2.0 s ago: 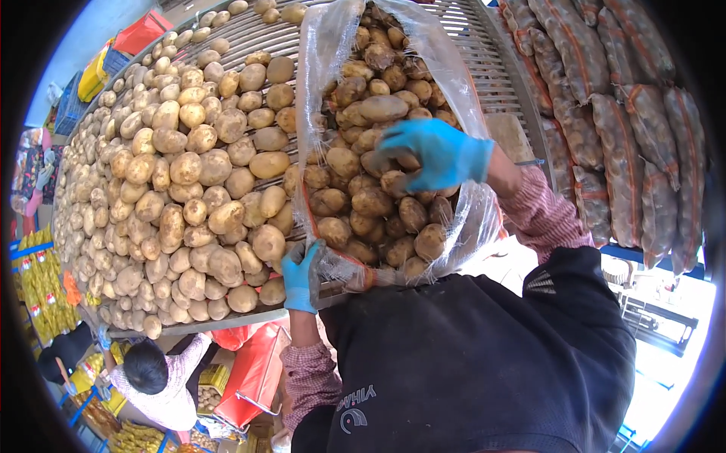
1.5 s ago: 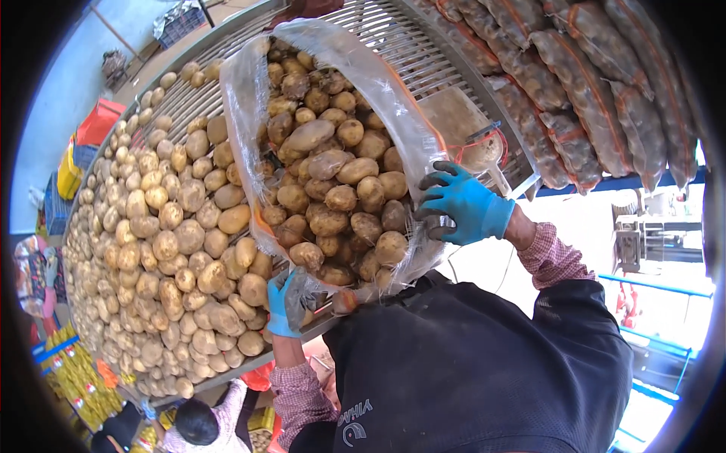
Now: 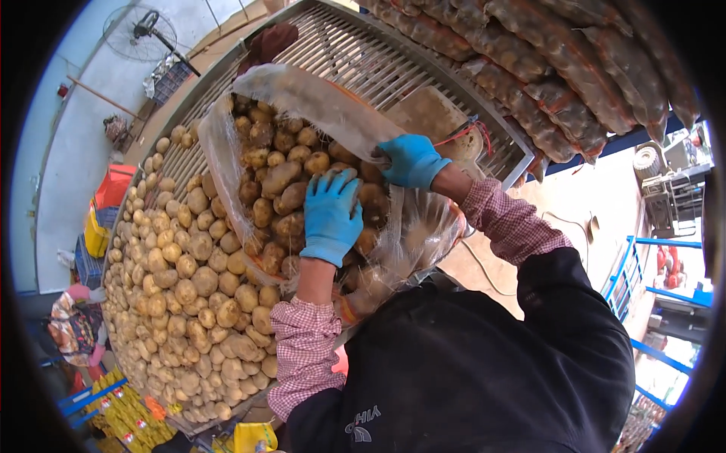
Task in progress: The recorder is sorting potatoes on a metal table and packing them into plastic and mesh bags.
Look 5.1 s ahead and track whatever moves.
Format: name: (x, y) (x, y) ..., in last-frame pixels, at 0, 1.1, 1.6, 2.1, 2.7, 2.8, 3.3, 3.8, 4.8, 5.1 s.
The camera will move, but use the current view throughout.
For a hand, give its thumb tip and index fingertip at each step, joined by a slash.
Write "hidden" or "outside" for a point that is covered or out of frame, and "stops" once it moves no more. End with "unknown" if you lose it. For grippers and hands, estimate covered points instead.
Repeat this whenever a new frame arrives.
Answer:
round tan potato: hidden hidden hidden (281, 200) (308, 204) (299, 196) (274, 250) (273, 296) (273, 321) (275, 326)
round pale potato: hidden hidden hidden hidden (341, 174) (322, 154) (244, 218) (238, 270) (239, 300) (240, 307)
left hand: (356, 203)/(356, 184) (340, 193)/(343, 157) (335, 195)/(341, 161) (282, 200)/(282, 175) (327, 204)/(313, 170) (320, 194)/(302, 162) (238, 229)/(253, 214) (236, 286)/(248, 264) (235, 312)/(250, 289) (239, 321)/(254, 298)
right hand: (382, 163)/(381, 148) (404, 142)/(397, 127) (405, 145)/(394, 131) (369, 196)/(354, 182) (328, 163)/(324, 149) (318, 142)/(314, 135) (354, 201)/(351, 195) (356, 180)/(346, 176) (377, 182)/(370, 172) (377, 183)/(372, 178)

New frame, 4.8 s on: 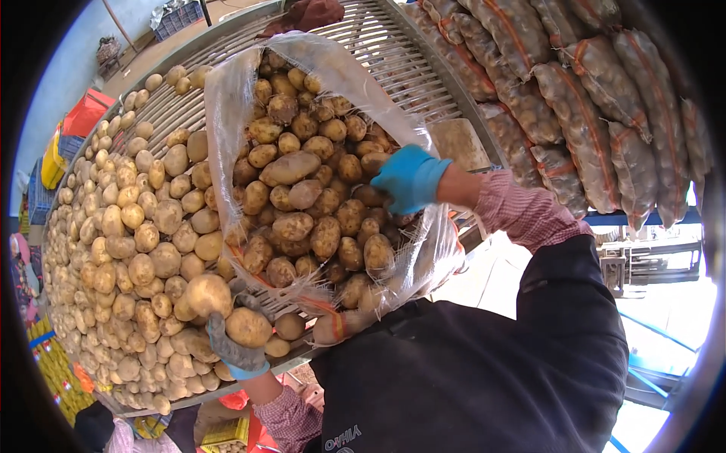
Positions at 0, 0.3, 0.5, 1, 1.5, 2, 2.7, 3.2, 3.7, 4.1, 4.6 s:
round tan potato: (248, 327) (249, 333) (250, 331) (249, 335) (252, 332) (253, 332) (257, 337) (271, 320) (272, 315) (114, 344) hidden
round pale potato: (210, 297) (210, 305) (211, 302) (211, 307) (215, 302) (217, 304) (220, 311) (236, 287) (232, 282) (78, 336) hidden
long yellow potato: hidden hidden hidden hidden hidden hidden (380, 208) (356, 175) (326, 192) (232, 226) (209, 296)
oval brown potato: hidden hidden hidden hidden hidden hidden (415, 194) (409, 183) (382, 209) (298, 241) (274, 292)
left hand: (205, 311)/(224, 284) (208, 322)/(226, 296) (209, 317)/(227, 289) (209, 324)/(229, 295) (212, 320)/(235, 290) (215, 321)/(238, 290) (221, 328)/(238, 300) (234, 310)/(249, 279) (221, 305)/(244, 270) (99, 339)/(80, 337) (211, 310)/(191, 291)
right hand: (391, 201)/(383, 187) (388, 201)/(381, 193) (378, 204)/(360, 188) (385, 216)/(370, 201) (380, 216)/(366, 200) (381, 223)/(362, 206) (389, 210)/(369, 194) (374, 171)/(344, 157) (342, 167)/(327, 179) (240, 194)/(239, 224) (215, 291)/(216, 275)

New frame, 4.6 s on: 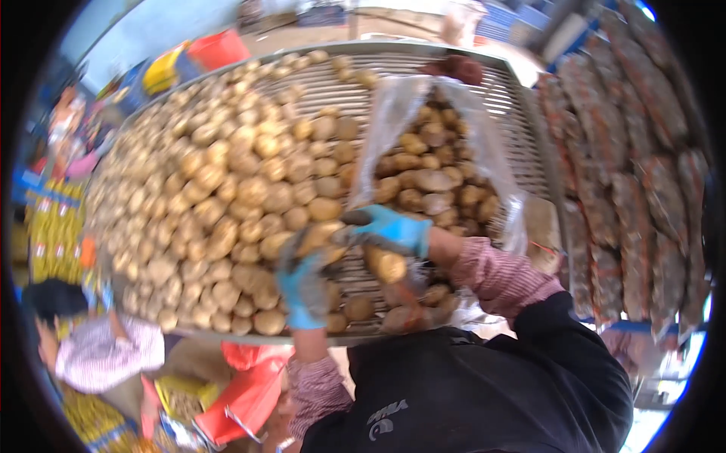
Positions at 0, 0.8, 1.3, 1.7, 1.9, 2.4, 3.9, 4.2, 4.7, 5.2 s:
translucent woven sack with orange stripes: (433, 193) (440, 208) (430, 216) (429, 217) (427, 220) (429, 217) (450, 214) (464, 209) (427, 213) (429, 208)
left hand: (315, 253)/(300, 230) (381, 290)/(373, 278) (398, 335)/(383, 306) (384, 329)/(378, 314) (369, 325)/(367, 323) (388, 322)/(382, 333) (363, 273)/(384, 266) (396, 258)/(430, 260) (366, 315)/(366, 312) (365, 300)/(360, 287)
right hand: (338, 235)/(334, 227) (517, 205)/(516, 185) (491, 307)/(491, 295) (489, 306)/(494, 299) (503, 307)/(514, 293) (503, 318)/(509, 308) (545, 267)/(541, 273) (547, 261)/(538, 259) (488, 313)/(488, 307) (490, 312)/(486, 317)

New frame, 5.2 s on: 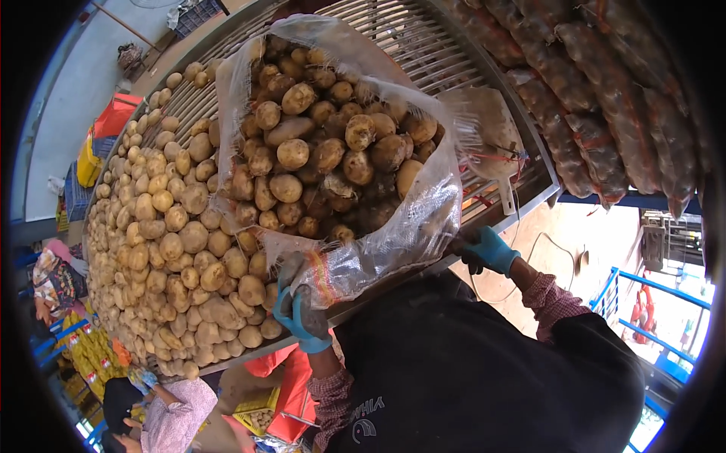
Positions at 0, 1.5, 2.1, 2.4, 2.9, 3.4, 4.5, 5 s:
translucent woven sack with orange stripes: (338, 159) (347, 212) (303, 309) (302, 266) (318, 256) (316, 228) (378, 413) (402, 444)
left hand: (300, 293)/(290, 283) (311, 321)/(323, 321) (322, 395)/(319, 391) (335, 364)/(325, 367) (317, 369)/(332, 368) (327, 353)/(319, 349) (385, 452)/(397, 443) outside
right hand: (452, 246)/(453, 250) (439, 312)/(441, 309) (314, 416)/(337, 410) (313, 402)/(333, 393) (347, 73)/(344, 68) (345, 59)/(333, 66) (422, 294)/(437, 286) (345, 404)/(328, 404)

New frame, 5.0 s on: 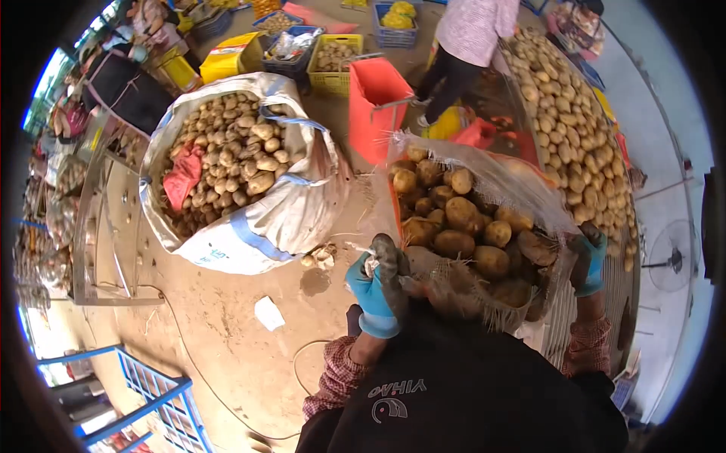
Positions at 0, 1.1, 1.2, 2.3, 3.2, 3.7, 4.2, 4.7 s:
translucent woven sack with orange stripes: (476, 226) (209, 164) (211, 167) (155, 138) (218, 156) (227, 159) (210, 156) (188, 156)
left hand: (373, 241)/(386, 268) (133, 163)/(142, 176) (131, 165)/(139, 179) (80, 123)/(85, 140) (231, 194)/(221, 191) (221, 202)/(225, 204) (176, 203)/(173, 204) (176, 206)/(176, 201)
right hand: (569, 237)/(574, 225) (282, 169)/(287, 177) (286, 185)/(289, 197) (235, 147)/(236, 153) (217, 144)/(224, 149) (260, 112)/(264, 123) (238, 117)/(241, 123) (154, 142)/(157, 149)

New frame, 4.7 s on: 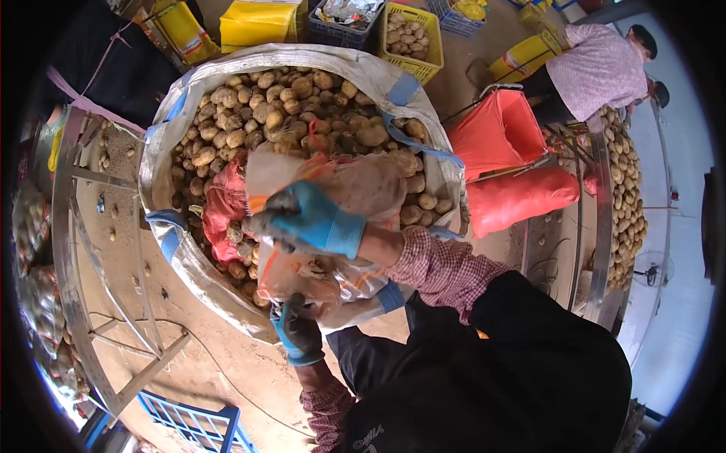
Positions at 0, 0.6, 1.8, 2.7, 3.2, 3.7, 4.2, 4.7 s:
translucent woven sack with orange stripes: (329, 232) (341, 234) (217, 141) (281, 322) (318, 391) outside (419, 448) (593, 271)
large white bulk bag with blue straps: (301, 181) (301, 181) (301, 181) (313, 193) (330, 197) (338, 228) (372, 220) (422, 220)
left hand: (298, 305)/(293, 296) (317, 270)/(312, 264) (52, 253)/(59, 198) outside/(205, 446) outside outside outside (589, 311)/(587, 278)
right hand: (254, 221)/(266, 236) (412, 214)/(413, 212) (456, 40)/(426, 17) (434, 253)/(432, 239) (470, 224)/(462, 216) (499, 239)/(491, 229) (492, 301)/(485, 281) (584, 294)/(593, 249)

